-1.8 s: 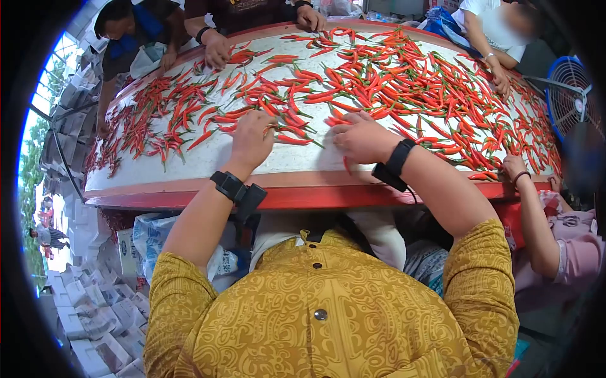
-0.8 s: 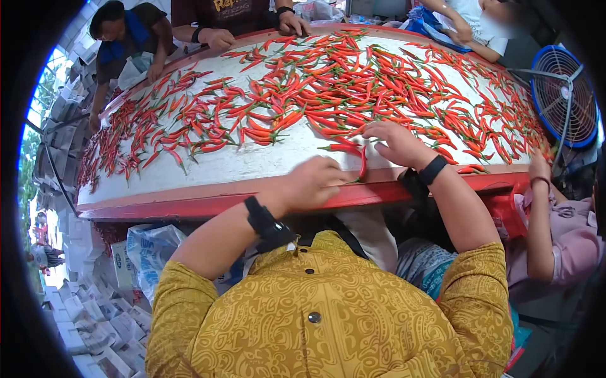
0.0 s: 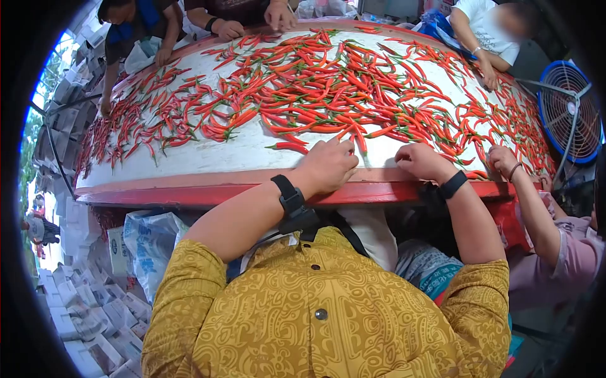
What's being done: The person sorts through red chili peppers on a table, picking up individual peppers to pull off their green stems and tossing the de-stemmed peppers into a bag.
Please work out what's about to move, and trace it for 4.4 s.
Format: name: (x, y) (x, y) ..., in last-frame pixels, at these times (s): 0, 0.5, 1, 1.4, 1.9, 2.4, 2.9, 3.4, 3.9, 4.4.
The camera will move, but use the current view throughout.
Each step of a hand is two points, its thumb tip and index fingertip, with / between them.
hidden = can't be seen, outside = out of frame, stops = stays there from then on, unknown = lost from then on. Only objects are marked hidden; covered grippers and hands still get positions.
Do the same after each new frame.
small red chili pepper: hidden hidden hidden hidden hidden (471, 121) (497, 138) (424, 173) hidden hidden
left hand: (354, 172)/(353, 164) (355, 150)/(353, 143) (363, 127)/(365, 120) (416, 153)/(416, 140) (446, 166)/(445, 153) (471, 165)/(471, 156) (497, 144)/(492, 140) (431, 184)/(418, 174) (457, 198)/(447, 194) (506, 155)/(508, 144)
right hand: (403, 163)/(401, 157) (439, 161)/(437, 156) (471, 166)/(468, 161) (484, 170)/(479, 167) (461, 135)/(455, 123) (476, 131)/(469, 126) (503, 145)/(501, 136) (518, 158)/(516, 153) (525, 164)/(521, 163) (538, 175)/(534, 173)

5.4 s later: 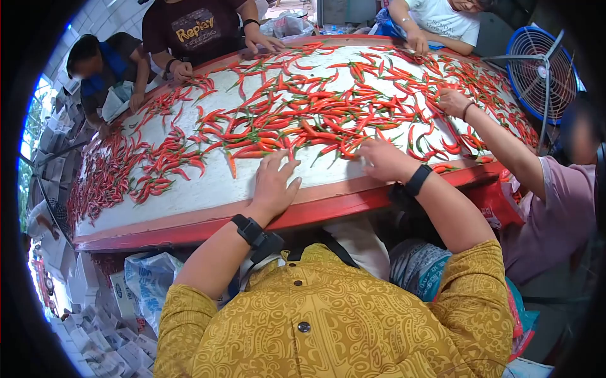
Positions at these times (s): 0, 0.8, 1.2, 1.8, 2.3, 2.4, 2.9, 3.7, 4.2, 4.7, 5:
orange-red chili pepper: hidden hidden hidden hidden hidden hidden hidden hidden (497, 138) (506, 146) (509, 146)
left hand: (298, 180)/(297, 162) (367, 174)/(364, 153) (387, 165)/(391, 146) (424, 166)/(424, 157) (453, 164)/(453, 156) (459, 164)/(459, 154) (474, 157)/(476, 148) (495, 145)/(494, 137) (502, 137)/(497, 142) (510, 147)/(508, 148) (510, 143)/(510, 140)
right hand: (365, 164)/(358, 157) (369, 146)/(360, 131) (429, 172)/(418, 162) (466, 145)/(462, 139) (482, 143)/(477, 140) (485, 141)/(480, 134) (502, 140)/(498, 139) (496, 116)/(493, 109) (512, 149)/(510, 148) (510, 119)/(507, 118) (488, 104)/(483, 102)

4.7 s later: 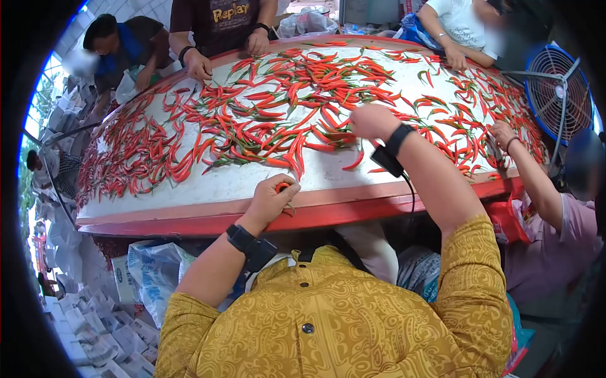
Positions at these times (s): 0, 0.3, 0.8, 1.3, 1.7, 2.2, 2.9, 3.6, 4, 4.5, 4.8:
orange-red chili pepper: (282, 188) (306, 185) (351, 180) (388, 174) (410, 157) (262, 296) hidden hidden hidden hidden hidden
green chili stem: hidden hidden hidden (374, 94) (424, 156) hidden hidden hidden hidden hidden hidden
left hand: (298, 189)/(298, 190) (313, 180)/(318, 174) (360, 170)/(359, 168) (396, 164)/(393, 163) (418, 146)/(417, 148) (266, 302)/(261, 291) (445, 180)/(442, 172) (482, 164)/(481, 151) (502, 148)/(498, 146) (481, 118)/(477, 115) (498, 138)/(494, 133)
right hand: (356, 128)/(359, 127) (316, 110)/(321, 107) (341, 111)/(338, 110) (377, 98)/(368, 97) (430, 163)/(426, 158) (472, 176)/(464, 172) (496, 168)/(491, 162) (511, 181)/(504, 174) (522, 165)/(517, 159) (534, 173)/(531, 168) (535, 165)/(533, 158)

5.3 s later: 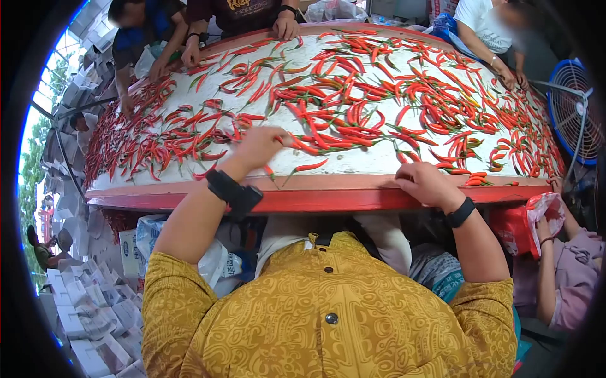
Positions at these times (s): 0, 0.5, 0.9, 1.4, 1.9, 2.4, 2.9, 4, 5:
bunch of green stems and leaves: (281, 140) (313, 94) (307, 90) (295, 93) (493, 138) (419, 176) hidden hidden hidden
left hand: (282, 143)/(284, 140) (313, 96)/(315, 89) (311, 92)/(308, 90) (293, 66)/(294, 77) (490, 135)/(497, 142) (418, 173)/(422, 175) (316, 269)/(309, 269) (493, 155)/(492, 141) (536, 151)/(536, 138)
right hand: (403, 189)/(399, 181) (423, 183)/(421, 175) (446, 186)/(444, 184) (473, 186)/(472, 182) (477, 191)/(466, 186) (505, 163)/(503, 164) (508, 173)/(505, 161) (547, 165)/(547, 158) (540, 165)/(537, 152)

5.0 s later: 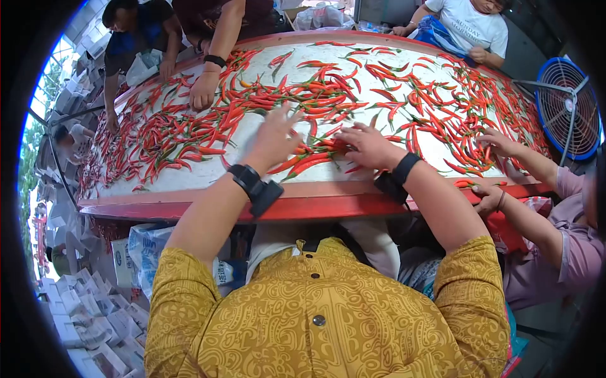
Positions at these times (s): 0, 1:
left hand: (300, 137)/(301, 112) (416, 125)/(413, 120)
right hand: (347, 157)/(337, 136) (433, 152)/(437, 130)

